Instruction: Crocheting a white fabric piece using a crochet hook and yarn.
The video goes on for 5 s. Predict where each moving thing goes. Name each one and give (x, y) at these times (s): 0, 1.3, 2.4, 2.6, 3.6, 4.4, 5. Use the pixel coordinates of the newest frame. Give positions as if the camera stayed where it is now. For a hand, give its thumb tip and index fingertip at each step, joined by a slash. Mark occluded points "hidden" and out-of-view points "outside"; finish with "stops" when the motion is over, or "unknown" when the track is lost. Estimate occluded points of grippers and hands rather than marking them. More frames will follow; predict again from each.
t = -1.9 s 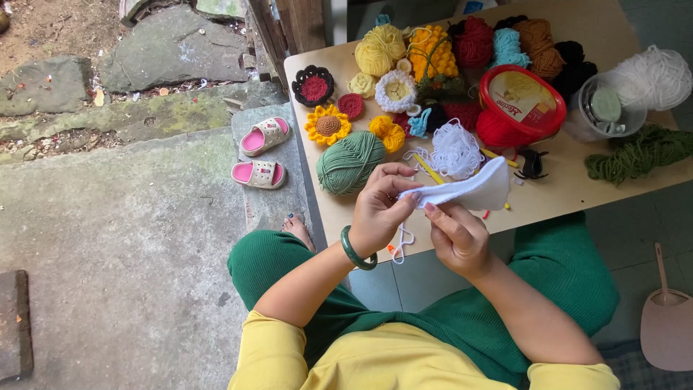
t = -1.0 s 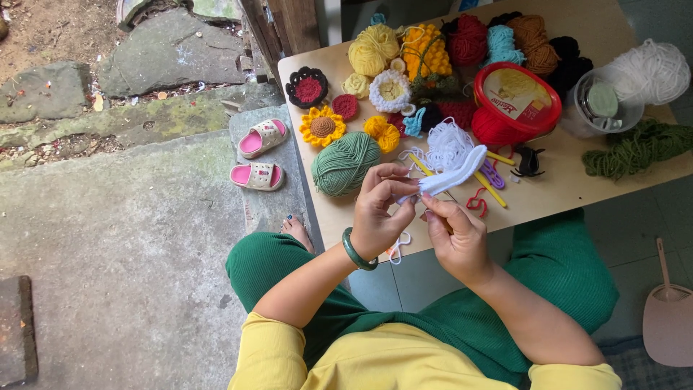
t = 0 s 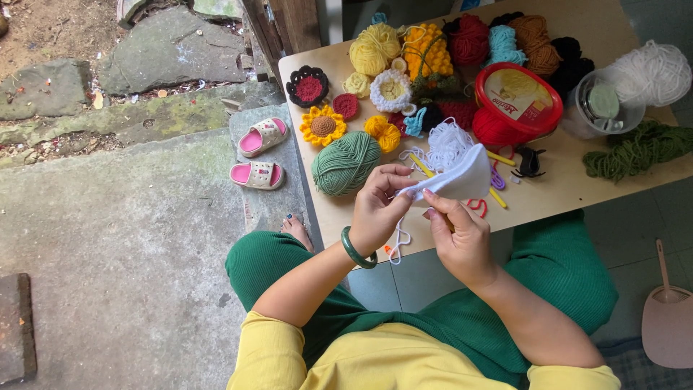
white crocheted fabric piece: (457, 180) (462, 181) (473, 191) (469, 190) (483, 186) (478, 182) (472, 181)
left hand: (409, 194)/(414, 180) (416, 197)/(418, 186) (425, 212)/(426, 199) (423, 213)/(425, 201) (435, 207)/(438, 195) (430, 205)/(432, 193) (427, 205)/(434, 197)
right hand: (433, 211)/(425, 193) (433, 210)/(427, 198) (434, 215)/(435, 203) (431, 215)/(433, 203) (448, 220)/(445, 202) (443, 220)/(436, 202) (445, 221)/(437, 205)

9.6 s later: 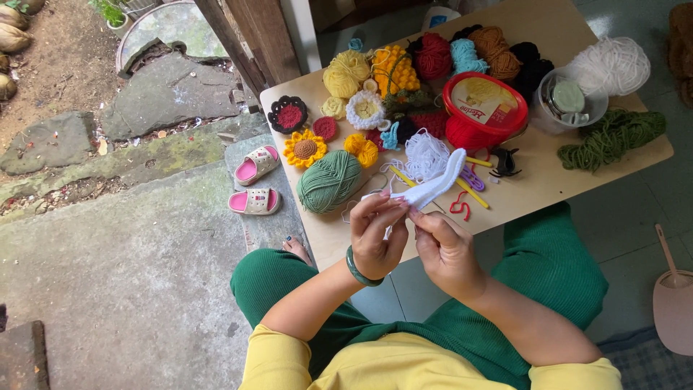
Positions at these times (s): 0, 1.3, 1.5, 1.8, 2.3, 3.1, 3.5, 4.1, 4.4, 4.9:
white crocheted fabric piece: (435, 185) (429, 186) (450, 188) (424, 190) (425, 199) (418, 180) (404, 174) (423, 177) (418, 189) (411, 193)
yellow-handled crochet hook: hidden hidden hidden hidden (429, 212) (426, 208) (408, 219) (418, 236) (374, 224) (362, 208)
left hand: (401, 216)/(406, 209) (402, 214)/(404, 214) (402, 206)/(401, 206) (406, 211)/(404, 192) (407, 209)/(399, 202) (405, 211)/(400, 214) (408, 217)/(394, 213) (407, 202)/(413, 191) (377, 187)/(384, 178) (372, 183)/(373, 172)
right hand: (420, 227)/(409, 218) (419, 223)/(407, 213) (421, 216)/(413, 201) (425, 209)/(418, 183) (435, 214)/(428, 189) (428, 213)/(431, 185) (413, 227)/(420, 209) (412, 217)/(417, 200) (471, 161)/(469, 144) (448, 161)/(442, 161)

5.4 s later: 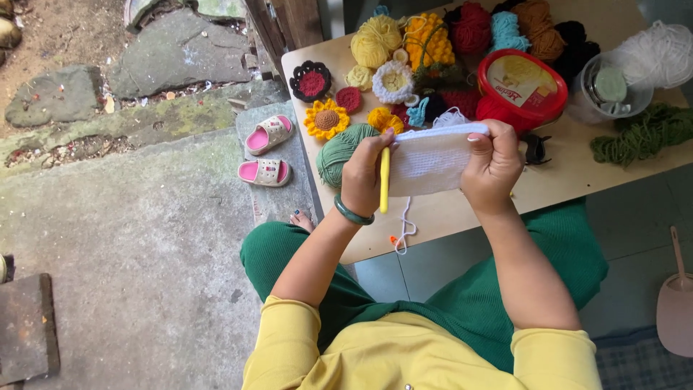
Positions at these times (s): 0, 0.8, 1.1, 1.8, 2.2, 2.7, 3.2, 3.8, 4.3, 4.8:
white crocheted fabric piece: (432, 159) (435, 149) (464, 149) (469, 155) (468, 151) (523, 247) (486, 245) (438, 217) (441, 211) (444, 210)
yellow-handled crochet hook: (384, 179) (434, 169) (449, 174) (445, 184) (497, 162) (503, 210) (509, 250) (454, 211) stops
left hand: (396, 147)/(395, 137) (418, 169)/(413, 148) (429, 174)/(435, 152) (421, 169)/(438, 152) (408, 159)/(416, 146) (379, 221)/(393, 223) (392, 216)/(394, 212) (434, 192)/(432, 194) (434, 200)/(430, 200) (428, 199)/(437, 203)
right hand: (476, 134)/(475, 129) (435, 180)/(440, 153) (451, 182)/(446, 157) (446, 194)/(449, 159) (498, 168)/(498, 139) (569, 266)/(556, 241) (514, 260)/(503, 240) (456, 219)/(447, 200) (457, 214)/(443, 195) (456, 211)/(439, 192)

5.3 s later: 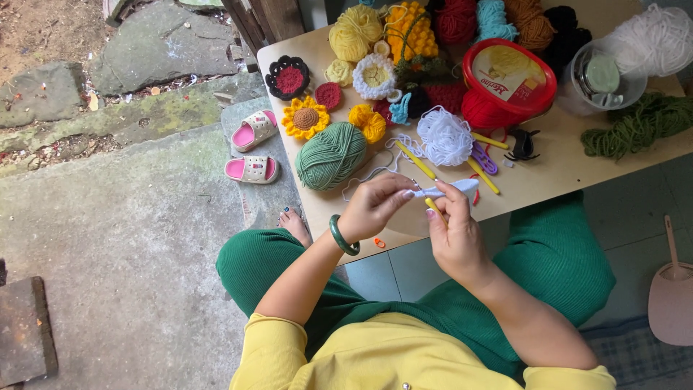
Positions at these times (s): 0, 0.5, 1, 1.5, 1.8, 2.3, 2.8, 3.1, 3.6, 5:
white crocheted fabric piece: (446, 195) (449, 181) (432, 178) (433, 181) (429, 180) (430, 181) (430, 181) (430, 182) (429, 191) (420, 225)
yellow-handled crochet hook: (434, 208) (425, 212) (417, 204) (414, 207) (411, 207) (414, 209) (420, 211) (420, 212) hidden (433, 221)
left hand: (410, 192)/(416, 190) (397, 187)/(413, 187) (394, 197)/(405, 185) (402, 213)/(402, 190) (399, 204)/(400, 188) (391, 198)/(399, 190) (389, 199)/(399, 194) (387, 200)/(398, 196) (387, 199)/(398, 200) (396, 195)/(404, 200)
right hand: (435, 213)/(438, 184) (417, 216)/(430, 191) (418, 209)/(424, 189) (418, 212)/(419, 201) (416, 213)/(412, 198) (418, 214)/(406, 196) (425, 214)/(411, 196) (424, 216)/(411, 198) (427, 223)/(409, 202) (439, 225)/(412, 200)

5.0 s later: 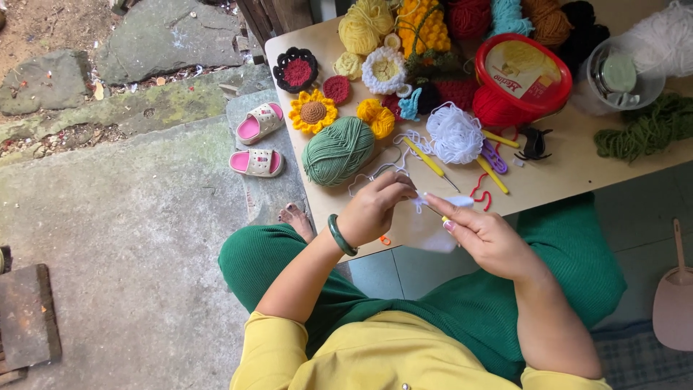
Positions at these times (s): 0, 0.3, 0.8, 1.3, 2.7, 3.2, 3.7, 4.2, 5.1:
white crocheted fabric piece: (431, 222) (435, 175) (428, 165) (428, 153) (437, 170) (435, 179) (445, 188) (457, 196) (409, 201)
yellow-handled crochet hook: (444, 219) (470, 205) (463, 193) (431, 193) (457, 198) (445, 210) (445, 215) (435, 216) (428, 213)
left hand: (407, 191)/(415, 197) (401, 184)/(409, 182) (394, 177)/(400, 173) (399, 193)/(401, 190) (407, 195)/(408, 199) (405, 193)/(410, 193) (403, 191)/(407, 198) (410, 196)/(411, 195) (395, 189)/(397, 190)
right hand: (451, 223)/(423, 197) (441, 208)/(447, 186) (431, 193)/(444, 173) (407, 187)/(409, 177) (434, 192)/(431, 177) (431, 198)/(434, 196) (420, 209)/(424, 211) (424, 206)/(420, 201) (411, 202)/(409, 198)

